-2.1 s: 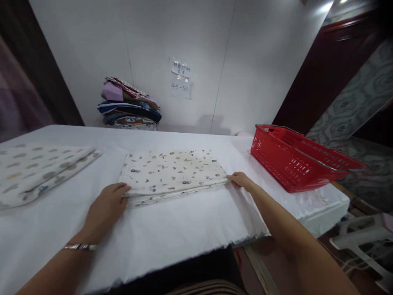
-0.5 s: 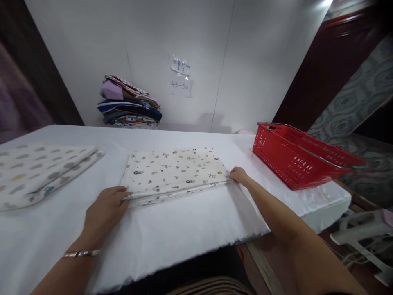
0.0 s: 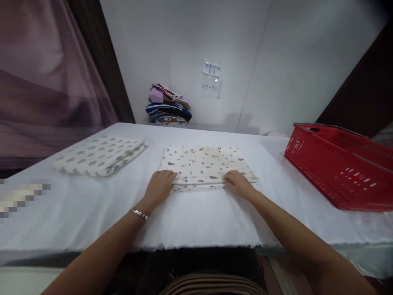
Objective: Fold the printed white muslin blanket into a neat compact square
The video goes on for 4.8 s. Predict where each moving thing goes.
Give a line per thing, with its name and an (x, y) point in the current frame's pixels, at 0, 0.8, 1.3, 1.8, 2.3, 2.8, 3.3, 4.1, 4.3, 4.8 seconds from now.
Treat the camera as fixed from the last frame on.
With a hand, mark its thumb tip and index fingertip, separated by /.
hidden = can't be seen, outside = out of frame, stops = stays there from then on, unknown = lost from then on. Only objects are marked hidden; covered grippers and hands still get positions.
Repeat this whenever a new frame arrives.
left hand: (169, 183)/(178, 175) (170, 188)/(176, 186) (150, 192)/(155, 186) (156, 190)/(157, 194) (164, 188)/(159, 190) (163, 186)/(160, 184) (159, 185)/(155, 173) (161, 182)/(162, 177) stops
right hand: (227, 181)/(223, 179) (223, 185)/(217, 185) (217, 189)/(212, 187) (174, 187)/(171, 188) (177, 178)/(172, 178) (176, 184)/(168, 182) (203, 190)/(198, 182) (251, 177)/(253, 177) stops

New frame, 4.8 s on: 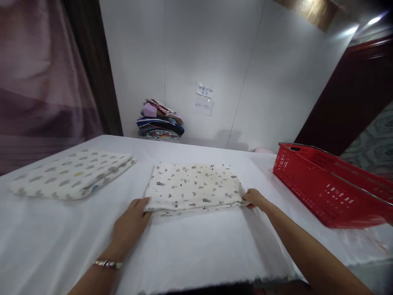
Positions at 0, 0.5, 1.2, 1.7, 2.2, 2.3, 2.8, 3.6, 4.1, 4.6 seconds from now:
white muslin blanket with small prints: (195, 187) (208, 191) (208, 193) (214, 193) (214, 194) (214, 194) (209, 194) (206, 189) (193, 200) (181, 200)
left hand: (148, 207)/(149, 199) (159, 221)/(161, 207) (161, 217)/(156, 213) (162, 214)/(161, 211) (164, 208)/(159, 202) (162, 209)/(157, 203) (158, 215)/(153, 206) (160, 216)/(157, 209) (159, 219)/(159, 214) (160, 220)/(160, 214)
right hand: (244, 198)/(246, 199) (255, 197)/(255, 196) (173, 202)/(168, 201) (175, 197)/(172, 193) (177, 196)/(172, 192) (177, 200)/(168, 198) (172, 213)/(161, 214) (171, 180)/(169, 182) (157, 174)/(161, 171) unknown

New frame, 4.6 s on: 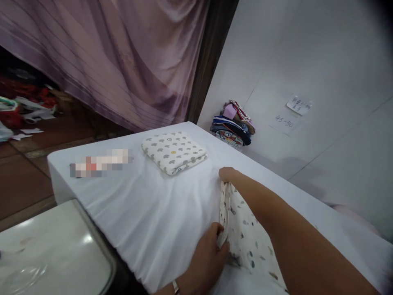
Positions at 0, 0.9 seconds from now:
left hand: (224, 243)/(224, 235) (220, 230)/(214, 229)

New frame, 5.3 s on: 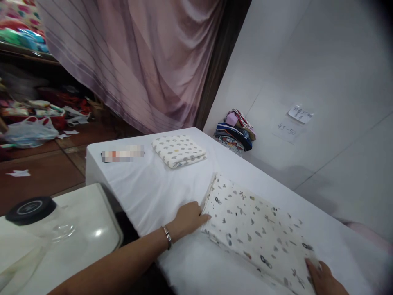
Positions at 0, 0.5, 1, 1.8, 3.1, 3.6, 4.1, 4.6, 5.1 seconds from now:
left hand: (210, 215)/(200, 220) (230, 197)/(225, 188) (227, 188)/(223, 178) (230, 209)/(228, 193) (210, 234)/(217, 227) (200, 220)/(212, 222) (215, 239)/(224, 223) (211, 229)/(217, 218) (206, 222)/(214, 217)

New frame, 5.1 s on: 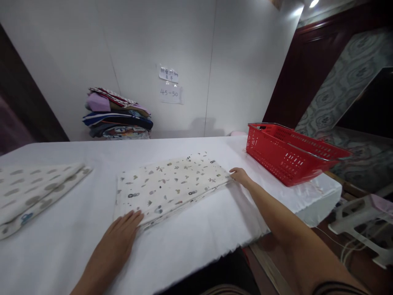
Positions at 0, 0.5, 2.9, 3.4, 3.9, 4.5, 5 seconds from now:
white muslin blanket with small prints: (172, 184) (170, 184) (189, 176) (198, 169) (204, 171) (205, 173) (205, 175)
left hand: (134, 231)/(143, 217) (140, 232)/(144, 217) (185, 151)/(181, 150) (218, 164)/(213, 163) (217, 162)/(213, 160) (201, 167)/(197, 165) (201, 161)/(197, 156)
right hand: (231, 176)/(229, 173) (220, 177)/(218, 170) (186, 153)/(176, 155) (215, 157)/(205, 162) unknown

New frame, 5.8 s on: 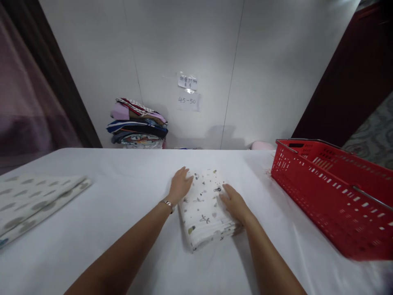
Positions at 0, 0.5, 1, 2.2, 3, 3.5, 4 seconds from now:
white muslin blanket with small prints: (207, 207) (206, 206) (180, 199) (193, 221) (190, 222) (188, 222) (184, 227)
left hand: (192, 177)/(189, 170) (187, 188)/(180, 181) (171, 184)/(167, 175) (121, 279)/(149, 248) (144, 208)/(155, 200) (141, 207)/(152, 201) (172, 216)/(169, 199)
right hand: (221, 197)/(221, 186) (222, 203)/(227, 190) (213, 200)/(218, 192) (225, 223)/(225, 221) (199, 244)/(196, 229) (183, 245)/(181, 224) (193, 205)/(194, 188)

